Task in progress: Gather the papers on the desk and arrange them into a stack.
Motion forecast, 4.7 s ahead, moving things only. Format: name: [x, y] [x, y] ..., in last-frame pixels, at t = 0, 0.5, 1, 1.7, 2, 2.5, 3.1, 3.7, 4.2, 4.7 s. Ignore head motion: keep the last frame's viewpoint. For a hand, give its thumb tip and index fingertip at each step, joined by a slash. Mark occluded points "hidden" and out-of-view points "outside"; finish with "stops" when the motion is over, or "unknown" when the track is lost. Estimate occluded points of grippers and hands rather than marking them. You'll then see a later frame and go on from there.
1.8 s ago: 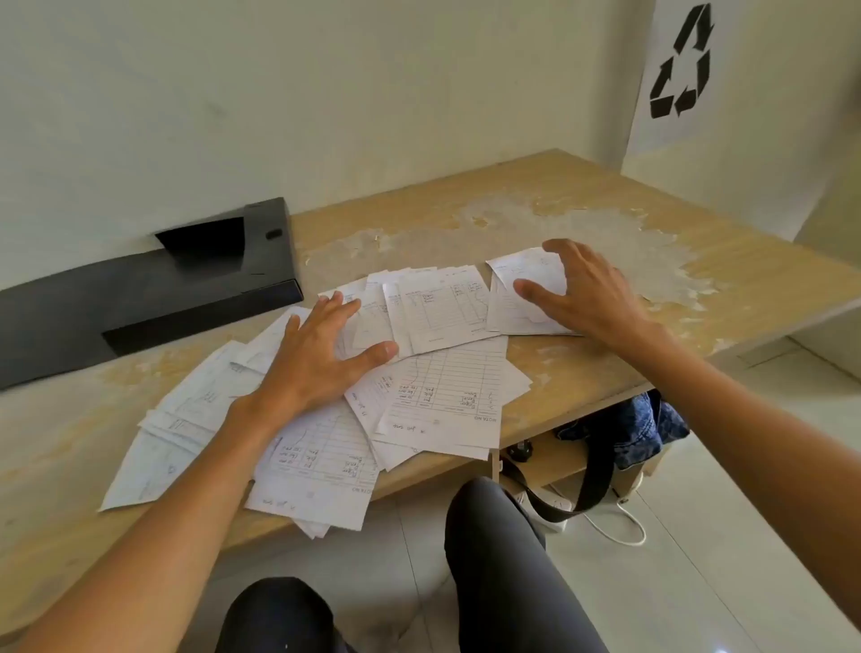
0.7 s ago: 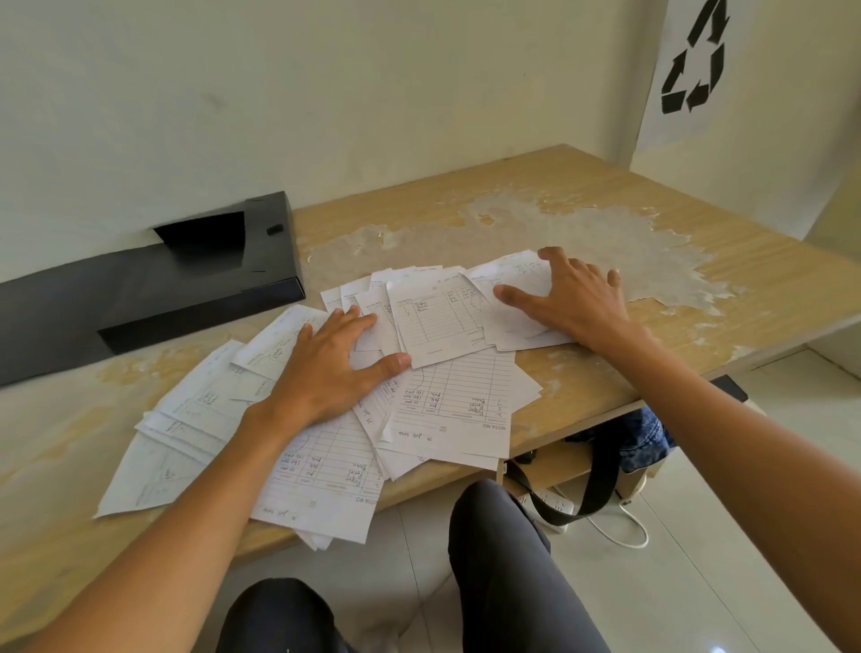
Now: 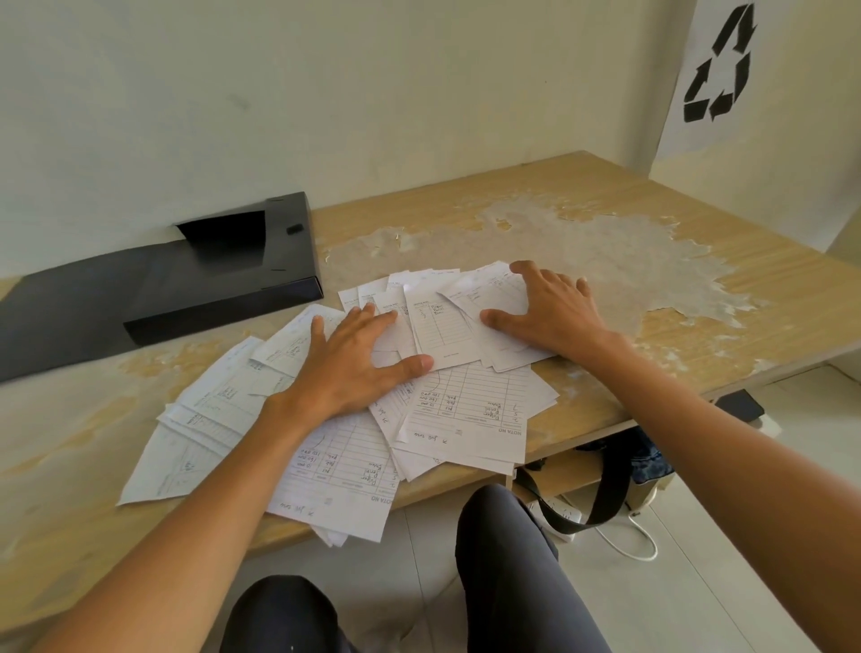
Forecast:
white paper receipts: [383, 386] [375, 387] [374, 387] [367, 387] [363, 385] [362, 386] [358, 386] [354, 392] [351, 378] [358, 371]
left hand: [430, 358]/[395, 309] [458, 426]/[407, 328] [466, 454]/[407, 323] [419, 434]/[404, 334] [413, 410]/[405, 335] [433, 442]/[393, 329] [393, 388]/[354, 334] [344, 498]/[282, 360] [313, 484]/[287, 406] [257, 447]/[126, 415]
right hand: [481, 310]/[513, 262] [468, 314]/[494, 266] [468, 315]/[491, 267] [468, 313]/[490, 266] [465, 314]/[486, 268] [461, 315]/[483, 269] [436, 325]/[464, 277] [428, 328]/[454, 280] stops

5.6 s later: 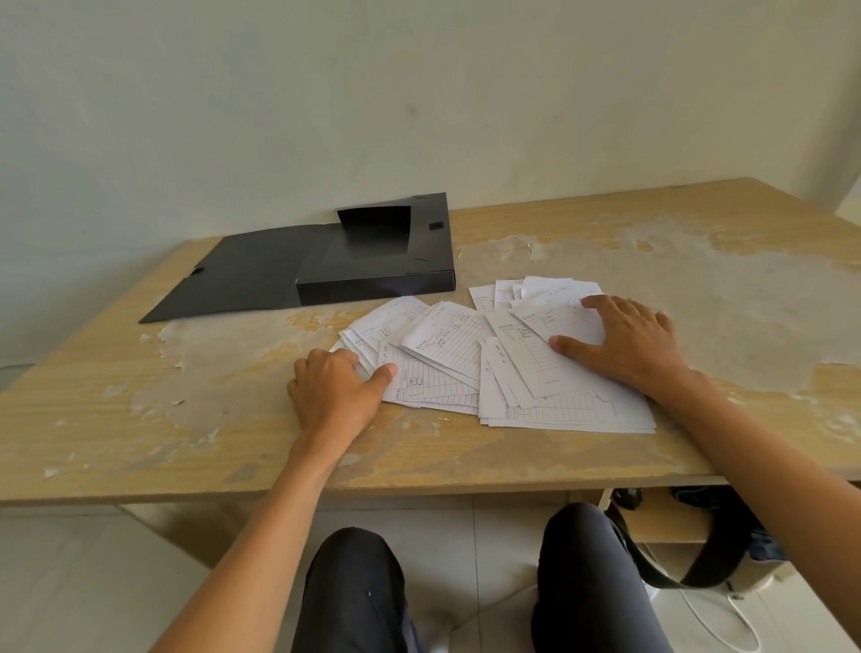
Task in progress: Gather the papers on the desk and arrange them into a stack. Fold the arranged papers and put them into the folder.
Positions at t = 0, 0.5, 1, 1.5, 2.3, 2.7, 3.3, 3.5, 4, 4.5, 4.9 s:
white paper receipts: [491, 357] [491, 356] [488, 353] [501, 352] [504, 348] [502, 349] [502, 342] [507, 341] [510, 339] [512, 344] [510, 329]
left hand: [390, 359]/[354, 362] [399, 359]/[338, 375] [400, 335]/[333, 321] [439, 335]/[418, 321] [449, 342]/[441, 324] [449, 344]/[440, 325] [469, 339]/[456, 317] [509, 373]/[480, 320] [498, 376]/[482, 323] [511, 346]/[496, 312] [495, 333]/[483, 296]
right hand: [551, 336]/[584, 299] [553, 338]/[584, 300] [554, 330]/[596, 294] [551, 340]/[581, 297] [543, 385]/[551, 296] [521, 426]/[507, 348] [557, 304]/[584, 297] [572, 298]/[617, 286] [545, 310]/[573, 278] [522, 310]/[543, 274] [531, 288]/[565, 241]

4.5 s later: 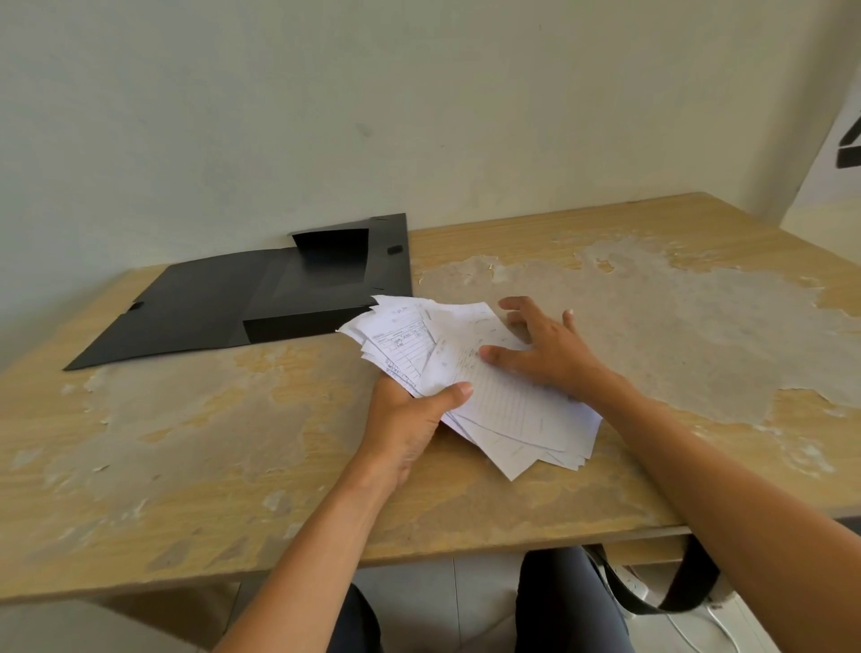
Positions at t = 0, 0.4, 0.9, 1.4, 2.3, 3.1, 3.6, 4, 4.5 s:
white paper receipts: [474, 381] [471, 366] [469, 357] [473, 378] [471, 381] [476, 404] [477, 403] [477, 398] [466, 400]
left hand: [471, 387]/[454, 351] [453, 374]/[440, 334] [446, 320]/[435, 306] [466, 385]/[461, 324] [385, 316]/[437, 317] [423, 439]/[451, 382] [436, 417]/[466, 372] [472, 373]/[467, 335] [450, 386]/[449, 346]
right hand: [483, 343]/[504, 302] [490, 322]/[523, 268] [484, 329]/[518, 261] [478, 357]/[494, 300] [478, 356]/[490, 307] [475, 361]/[489, 310] [471, 358]/[489, 304] [468, 359]/[496, 291] [465, 367]/[480, 348]

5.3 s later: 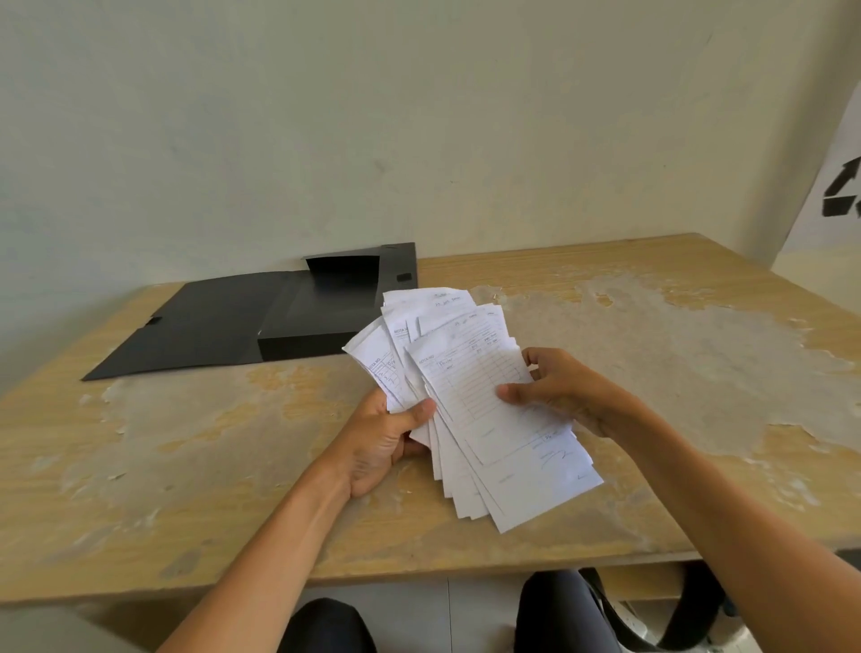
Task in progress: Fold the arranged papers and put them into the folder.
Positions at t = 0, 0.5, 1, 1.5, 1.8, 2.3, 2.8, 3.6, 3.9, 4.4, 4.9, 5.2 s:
white paper receipts: [471, 404] [469, 405] [460, 395] [463, 398] [448, 391] [457, 402] [451, 402] [452, 366] [447, 348] [435, 284] [445, 308] [448, 335]
left hand: [438, 406]/[441, 380] [431, 422]/[438, 389] [425, 420]/[422, 384] [441, 418]/[425, 379] [419, 411]/[408, 375] [389, 370]/[407, 366] [427, 416]/[426, 383] [428, 381]/[432, 345] [424, 372]/[419, 334] [407, 321]/[407, 297] [423, 335]/[424, 303] [435, 345]/[418, 304]
right hand: [498, 397]/[499, 379] [499, 389]/[507, 376] [507, 394]/[519, 385] [503, 404]/[498, 394] [504, 391]/[500, 378] [490, 400]/[487, 375] [486, 398]/[476, 384] [472, 371]/[466, 329] [469, 357]/[473, 312] [451, 319]/[475, 275] [460, 334]/[471, 288] [461, 343]/[466, 305]

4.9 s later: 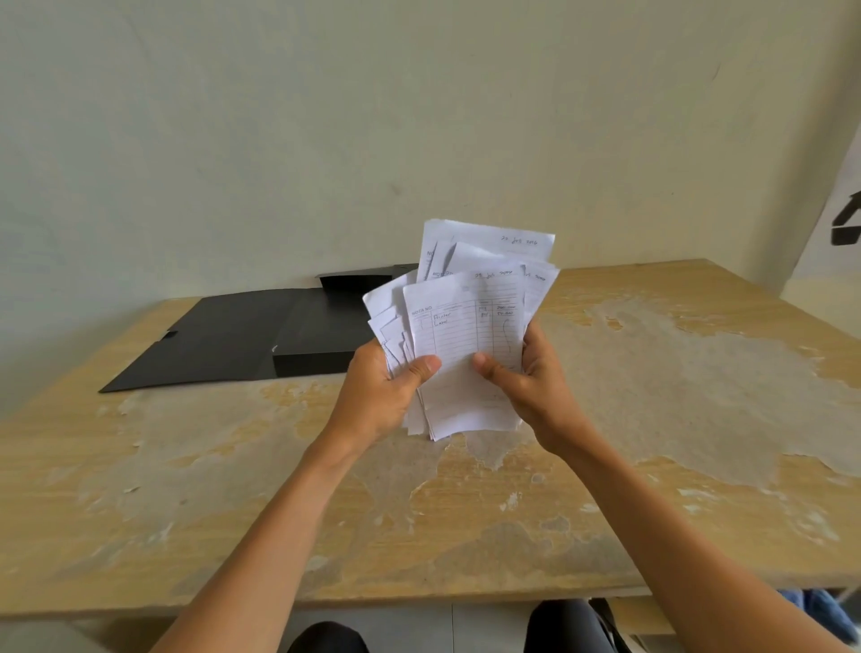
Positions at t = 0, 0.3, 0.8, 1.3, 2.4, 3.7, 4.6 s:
white paper receipts: [460, 330] [462, 357] [457, 363] [458, 366] [455, 365] [437, 385] [399, 367]
left hand: [438, 356]/[440, 325] [450, 366]/[434, 325] [454, 358]/[443, 337] [457, 356]/[450, 337] [444, 351]/[420, 321] [423, 380]/[410, 362] [382, 370]/[385, 345]
right hand: [474, 357]/[485, 311] [475, 365]/[480, 328] [464, 359]/[473, 325] [457, 374]/[460, 345] [462, 380]/[460, 360] [457, 378]/[453, 365] [418, 352]/[423, 277]

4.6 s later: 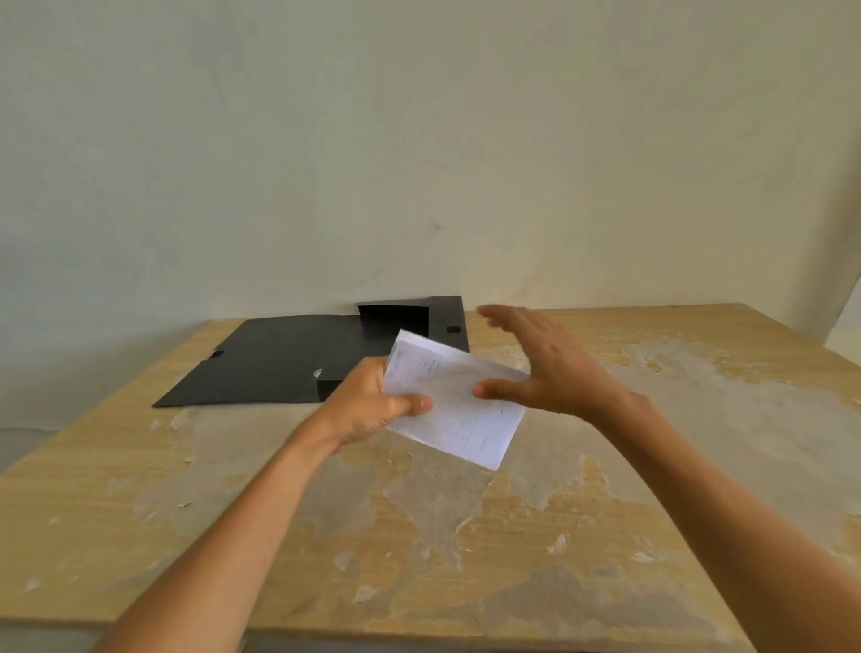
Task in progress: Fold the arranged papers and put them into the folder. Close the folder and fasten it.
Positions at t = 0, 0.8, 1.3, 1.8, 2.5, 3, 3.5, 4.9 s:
white paper receipts: [452, 400] [377, 343] [392, 332] [411, 338] [417, 344] stops
black box folder: [361, 347] [361, 347] [361, 347] [361, 347] [361, 347] [361, 347] [361, 347] [388, 351]
left hand: [433, 402]/[436, 377] [369, 329]/[374, 327] [390, 324]/[389, 324] [421, 330]/[399, 331] [405, 330]/[406, 333] [326, 336]/[320, 341] [197, 382]/[151, 396] [367, 287]/[364, 276]
right hand: [471, 387]/[476, 314] [406, 362]/[420, 384] [436, 357]/[458, 342] [428, 367]/[457, 343] [428, 367]/[459, 341] [414, 380]/[436, 358] [414, 384]/[434, 365] [439, 382]/[469, 349]

